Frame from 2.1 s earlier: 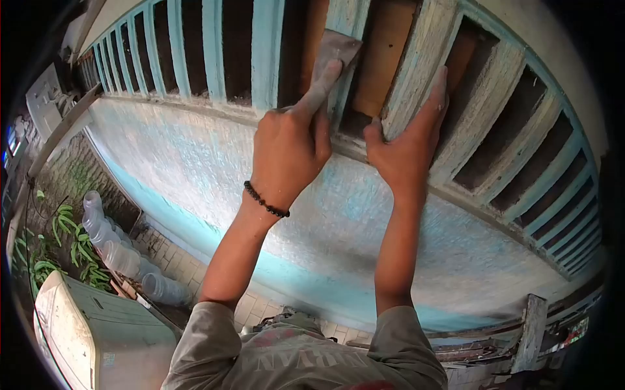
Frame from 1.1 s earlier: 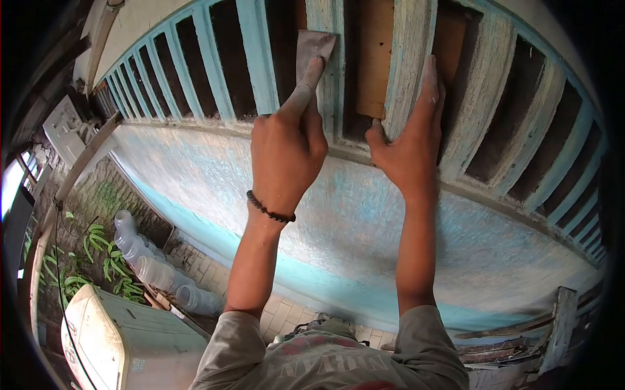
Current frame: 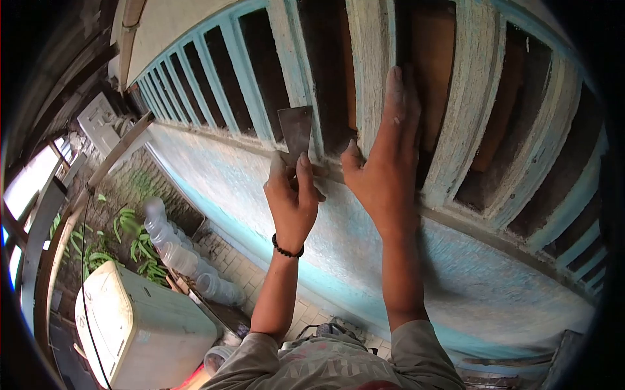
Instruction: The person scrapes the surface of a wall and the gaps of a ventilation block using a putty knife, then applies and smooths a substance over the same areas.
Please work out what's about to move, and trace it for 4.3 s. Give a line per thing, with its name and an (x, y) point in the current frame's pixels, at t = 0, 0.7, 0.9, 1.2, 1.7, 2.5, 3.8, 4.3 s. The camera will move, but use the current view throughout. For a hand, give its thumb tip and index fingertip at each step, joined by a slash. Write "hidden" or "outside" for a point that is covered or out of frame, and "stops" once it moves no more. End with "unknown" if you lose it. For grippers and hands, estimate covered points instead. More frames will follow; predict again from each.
putty knife with yellow handle: (297, 146) (300, 148) (301, 145) (298, 132) (297, 132) (287, 96) (283, 81) (278, 67)
left hand: (305, 155)/(304, 168) (308, 148)/(318, 159) (307, 147)/(320, 160) (307, 138)/(319, 151) (304, 133)/(317, 147) (296, 104)/(310, 121) (294, 92)/(306, 114) (291, 82)/(301, 103)

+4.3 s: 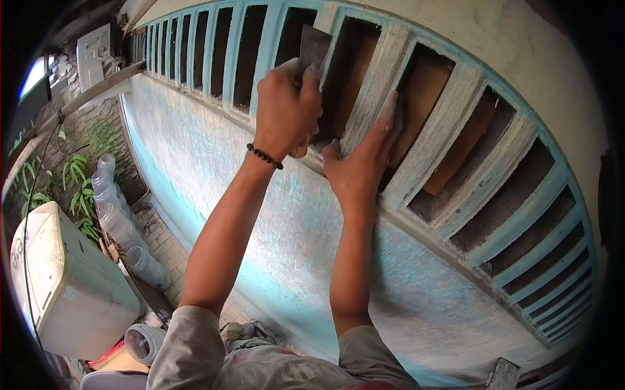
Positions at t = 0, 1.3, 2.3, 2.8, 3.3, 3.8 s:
putty knife with yellow handle: (311, 58) (314, 43) (294, 121) (287, 154) (287, 157) (295, 126)
left hand: (316, 74)/(315, 93) (318, 60)/(320, 80) (323, 41)/(323, 65) (293, 158)/(290, 180) (294, 156)/(296, 175) (300, 132)/(299, 150)

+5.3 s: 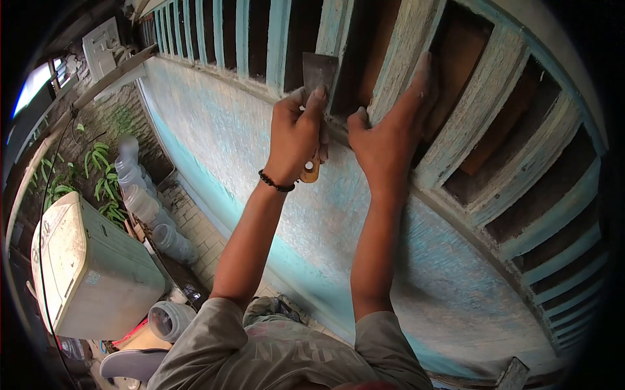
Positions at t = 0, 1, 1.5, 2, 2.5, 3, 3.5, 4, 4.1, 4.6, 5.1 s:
putty knife with yellow handle: (316, 88) (324, 33) (301, 79) (296, 55) (305, 24) (292, 106) (330, 122) (323, 116) (326, 114) (356, 117) (367, 70)
left hand: (325, 88)/(327, 106) (329, 35)/(332, 62) (297, 82)/(295, 107) (297, 60)/(291, 89) (302, 30)/(294, 56) (288, 113)/(277, 134) (321, 125)/(317, 141) (322, 119)/(312, 160) (325, 114)/(317, 154) (346, 102)/(374, 118) (354, 80)/(397, 86)
right hand: (366, 108)/(427, 53) (365, 111)/(424, 54) (366, 112)/(424, 55) (365, 111)/(423, 55) (364, 113)/(422, 53) (366, 111)/(423, 54) (366, 110)/(423, 54) (362, 105)/(423, 66) (327, 143)/(381, 103) (357, 188)/(397, 171) (358, 21)/(391, 10)

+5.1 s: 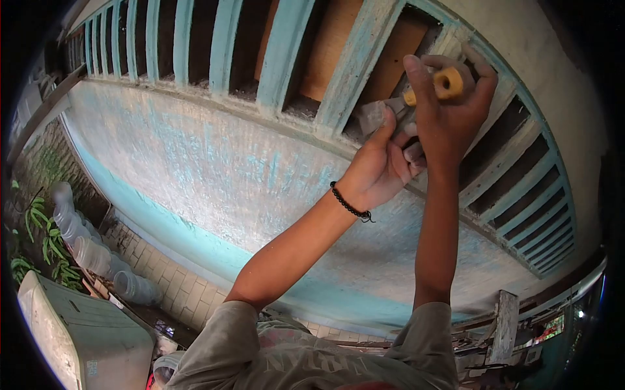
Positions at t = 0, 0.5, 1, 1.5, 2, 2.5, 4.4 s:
putty knife with yellow handle: (402, 103) (419, 60) (391, 85) (390, 91) (375, 102) (387, 92) hidden
left hand: (379, 106)/(418, 115) (320, 100)/(321, 90) (334, 124)/(321, 81) (339, 132)/(322, 83) (340, 137)/(321, 85) (340, 137)/(322, 85) unknown
right hand: (412, 61)/(439, 57) (464, 4)/(459, 11) (413, 35)/(417, 33) (402, 47)/(409, 45) (366, 55)/(383, 52) (392, 37)/(406, 39) unknown

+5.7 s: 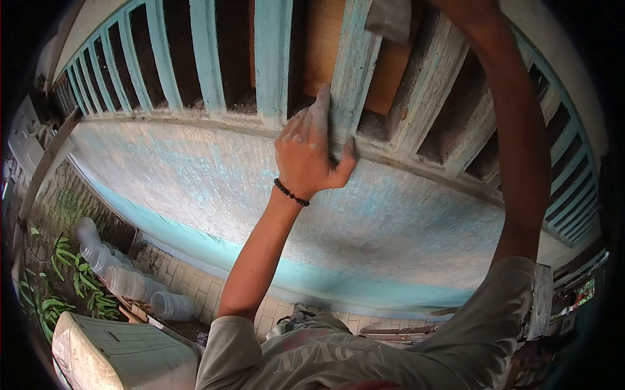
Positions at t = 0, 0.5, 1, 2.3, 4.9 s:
putty knife with yellow handle: (391, 14) (392, 16) (386, 8) outside (363, 8)

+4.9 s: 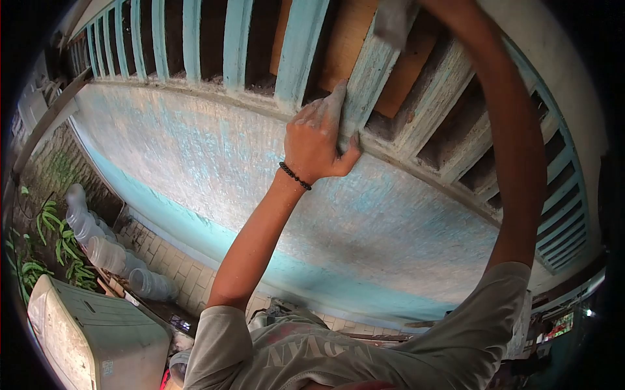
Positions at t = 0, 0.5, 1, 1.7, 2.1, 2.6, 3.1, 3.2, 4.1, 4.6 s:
putty knife with yellow handle: (394, 18) (389, 24) (391, 25) (392, 33) (387, 50) (388, 39) (387, 46) (390, 43) (377, 49) (370, 52)

